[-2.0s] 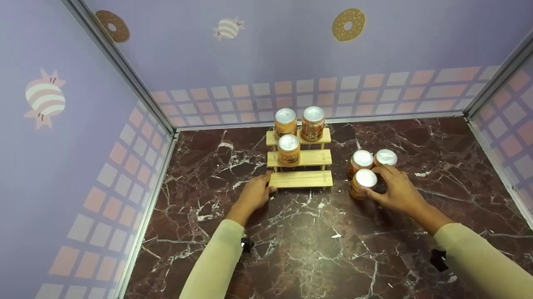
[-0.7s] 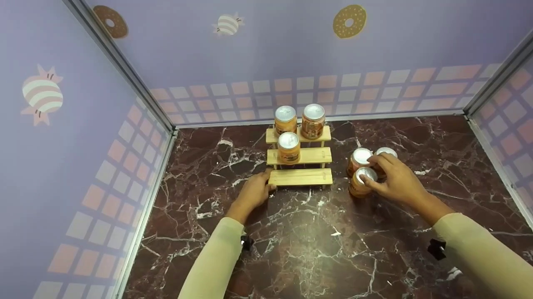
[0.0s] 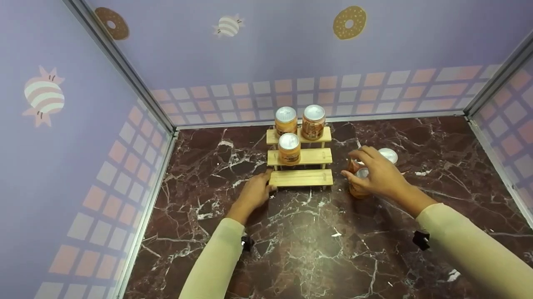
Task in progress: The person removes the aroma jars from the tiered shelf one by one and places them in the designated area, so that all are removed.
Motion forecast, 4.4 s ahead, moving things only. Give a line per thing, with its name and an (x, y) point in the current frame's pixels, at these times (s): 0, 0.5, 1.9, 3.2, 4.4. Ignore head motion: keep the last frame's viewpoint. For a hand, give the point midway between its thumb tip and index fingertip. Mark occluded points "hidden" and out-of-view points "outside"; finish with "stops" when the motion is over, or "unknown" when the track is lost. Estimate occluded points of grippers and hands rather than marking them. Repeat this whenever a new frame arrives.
right hand: (344, 162) (328, 159) (301, 148) (290, 142) (286, 141)

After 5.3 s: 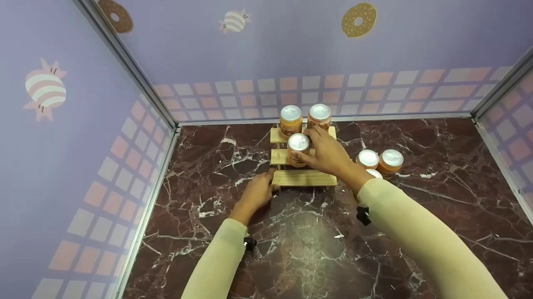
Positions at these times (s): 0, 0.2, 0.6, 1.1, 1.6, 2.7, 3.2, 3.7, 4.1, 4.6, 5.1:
orange aroma jar with white lid: (298, 149) (302, 152) (312, 154) (326, 156) (336, 160) (365, 164) (379, 162) (392, 161) (401, 162) (404, 166) (402, 171)
right hand: (296, 141) (300, 144) (311, 147) (324, 151) (334, 154) (365, 158) (379, 157) (394, 156) (402, 157) (407, 161) (404, 166)

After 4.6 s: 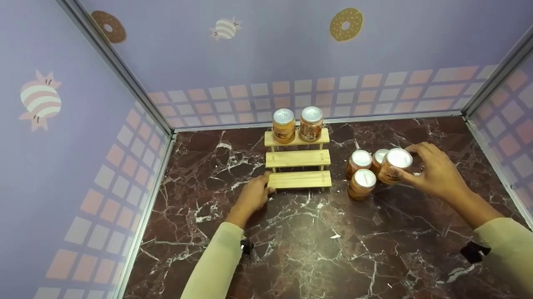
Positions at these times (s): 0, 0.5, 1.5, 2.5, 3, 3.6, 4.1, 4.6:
orange aroma jar with white lid: (396, 165) (394, 170) (390, 180) (387, 182) stops
right hand: (398, 160) (395, 165) (391, 175) (387, 177) (386, 177) (387, 171) (375, 155) (352, 145)

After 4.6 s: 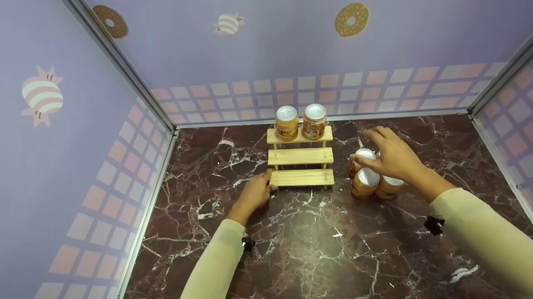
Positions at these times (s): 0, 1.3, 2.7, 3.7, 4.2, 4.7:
brown-orange aroma jar with white lid: (315, 120) (315, 120) (316, 120) (318, 122) (322, 128) (330, 136)
right hand: (355, 143) (327, 122) (314, 113) (316, 115) (320, 120) (327, 130)

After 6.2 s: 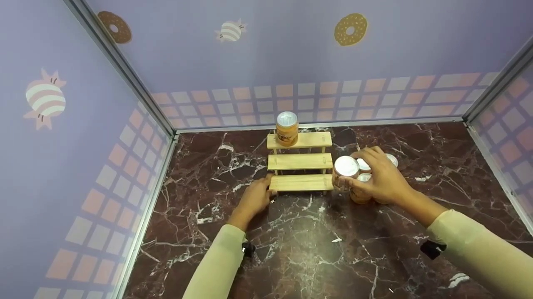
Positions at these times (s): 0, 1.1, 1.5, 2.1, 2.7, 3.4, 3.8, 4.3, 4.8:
brown-orange aroma jar with white lid: (345, 171) (353, 192) (357, 198) (363, 205) (367, 209) (368, 209) (369, 209) (369, 209) (365, 211)
right hand: (344, 167) (351, 185) (355, 193) (362, 199) (365, 202) (367, 203) stops

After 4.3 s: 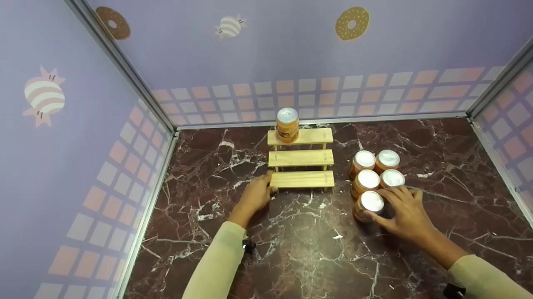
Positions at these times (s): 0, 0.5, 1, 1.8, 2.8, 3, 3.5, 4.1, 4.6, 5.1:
right hand: (369, 199) (370, 196) (366, 178) (332, 150) (303, 127) (300, 124) (289, 117) stops

